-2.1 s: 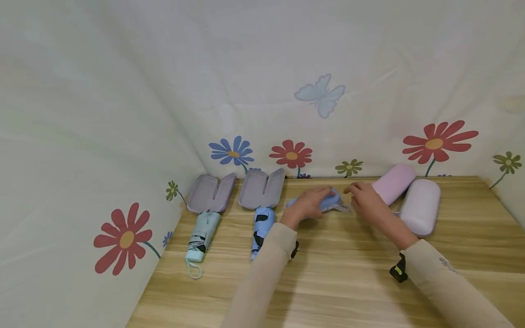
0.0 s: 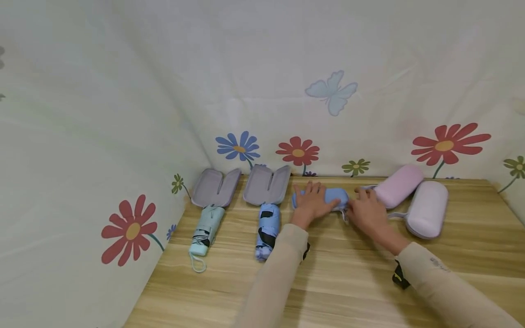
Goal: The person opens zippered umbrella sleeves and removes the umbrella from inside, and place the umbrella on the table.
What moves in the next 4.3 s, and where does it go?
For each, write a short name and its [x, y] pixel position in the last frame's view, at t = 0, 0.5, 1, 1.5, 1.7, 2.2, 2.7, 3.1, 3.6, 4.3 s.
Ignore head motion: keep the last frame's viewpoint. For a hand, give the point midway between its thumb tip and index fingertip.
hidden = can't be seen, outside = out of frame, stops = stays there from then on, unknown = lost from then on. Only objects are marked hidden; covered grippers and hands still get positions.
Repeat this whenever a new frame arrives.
blue zippered umbrella case: [321, 200] [324, 204] [325, 203] [343, 199] [343, 200] [340, 201] [341, 202] [338, 205] [332, 203] [336, 211]
left hand: [325, 191] [328, 203] [322, 194] [325, 187] [330, 185] [332, 184] [334, 185] [336, 188] [328, 188] [339, 199]
right hand: [342, 206] [349, 204] [349, 209] [333, 224] [334, 225] [341, 224] [351, 211] [345, 211] [342, 212] [359, 200]

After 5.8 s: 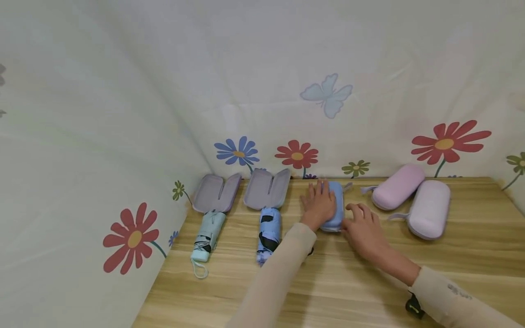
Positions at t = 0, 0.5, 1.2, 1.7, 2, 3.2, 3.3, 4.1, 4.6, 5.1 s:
blue zippered umbrella case: [331, 206] [332, 206] [334, 206] [333, 207] [333, 208] [333, 208] [333, 208] [318, 200] [320, 198] [320, 194]
right hand: [336, 229] [343, 223] [340, 197] [341, 198] [341, 196] [340, 194] [340, 194] [346, 195] [345, 198] [349, 195]

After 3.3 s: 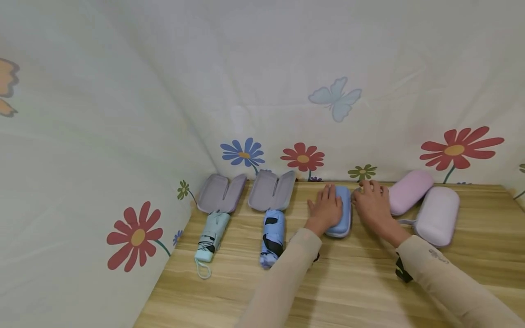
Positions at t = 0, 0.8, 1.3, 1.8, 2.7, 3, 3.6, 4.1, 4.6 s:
blue zippered umbrella case: [338, 211] [324, 203] [326, 202] [326, 197] [341, 194] [343, 194] [338, 193] stops
left hand: [330, 188] [315, 185] [321, 188] [334, 197] [344, 192] [346, 193] [342, 194] [337, 182] [319, 183]
right hand: [346, 198] [351, 199] [350, 202] [355, 199] [360, 197] [364, 199] [362, 198] [356, 194] [356, 193]

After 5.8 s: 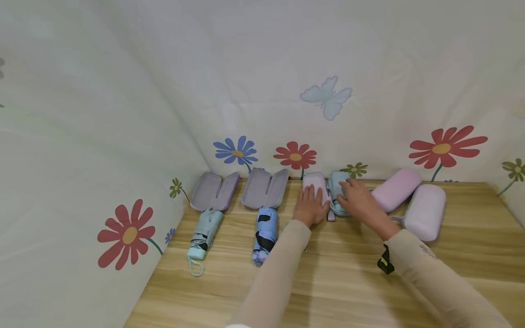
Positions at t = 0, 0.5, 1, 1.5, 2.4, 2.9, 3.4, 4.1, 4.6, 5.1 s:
teal folded umbrella: [340, 193] [341, 194] [340, 193] [339, 193] [338, 193] [339, 193] [341, 191] [352, 234] [345, 242] [341, 236]
right hand: [332, 188] [329, 185] [331, 186] [335, 185] [330, 182] [328, 180] [328, 179] [338, 223] [331, 228] [326, 223]

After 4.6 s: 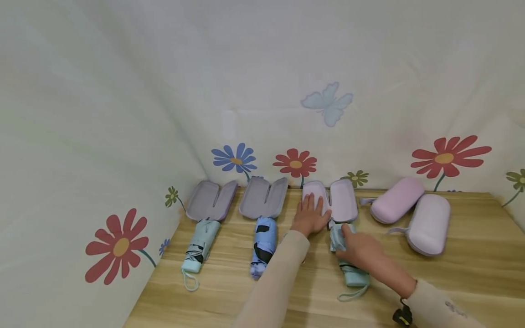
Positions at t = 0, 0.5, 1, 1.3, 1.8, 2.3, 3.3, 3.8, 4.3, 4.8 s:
teal folded umbrella: [349, 253] [343, 248] [332, 250] [330, 249] [325, 248] stops
pale lavender zippered umbrella case: [429, 224] [429, 224] [429, 224] [429, 224] [429, 224] [429, 224] [431, 222] [454, 216] [471, 213] [472, 216]
right hand: [332, 238] [328, 233] [317, 234] [316, 233] [312, 231] [324, 233] [406, 222] [429, 217] [434, 213] [422, 212]

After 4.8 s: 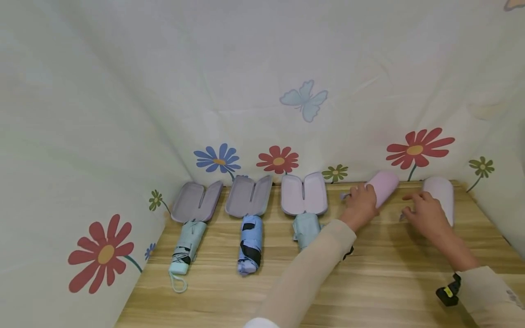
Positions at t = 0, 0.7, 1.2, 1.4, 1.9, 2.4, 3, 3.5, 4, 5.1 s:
pink zippered umbrella case: [375, 192] [378, 218] [376, 217] [373, 208] [365, 204] [364, 202] [364, 202] [365, 204] [368, 206] hidden
left hand: [366, 200] [366, 198] [377, 204] [375, 205] [369, 198] [366, 196] [366, 199] [369, 199] [371, 204] unknown
right hand: [396, 202] [394, 200] [395, 201] [398, 200] [397, 199] [387, 202] [384, 206] [384, 211] [393, 208] [381, 224]

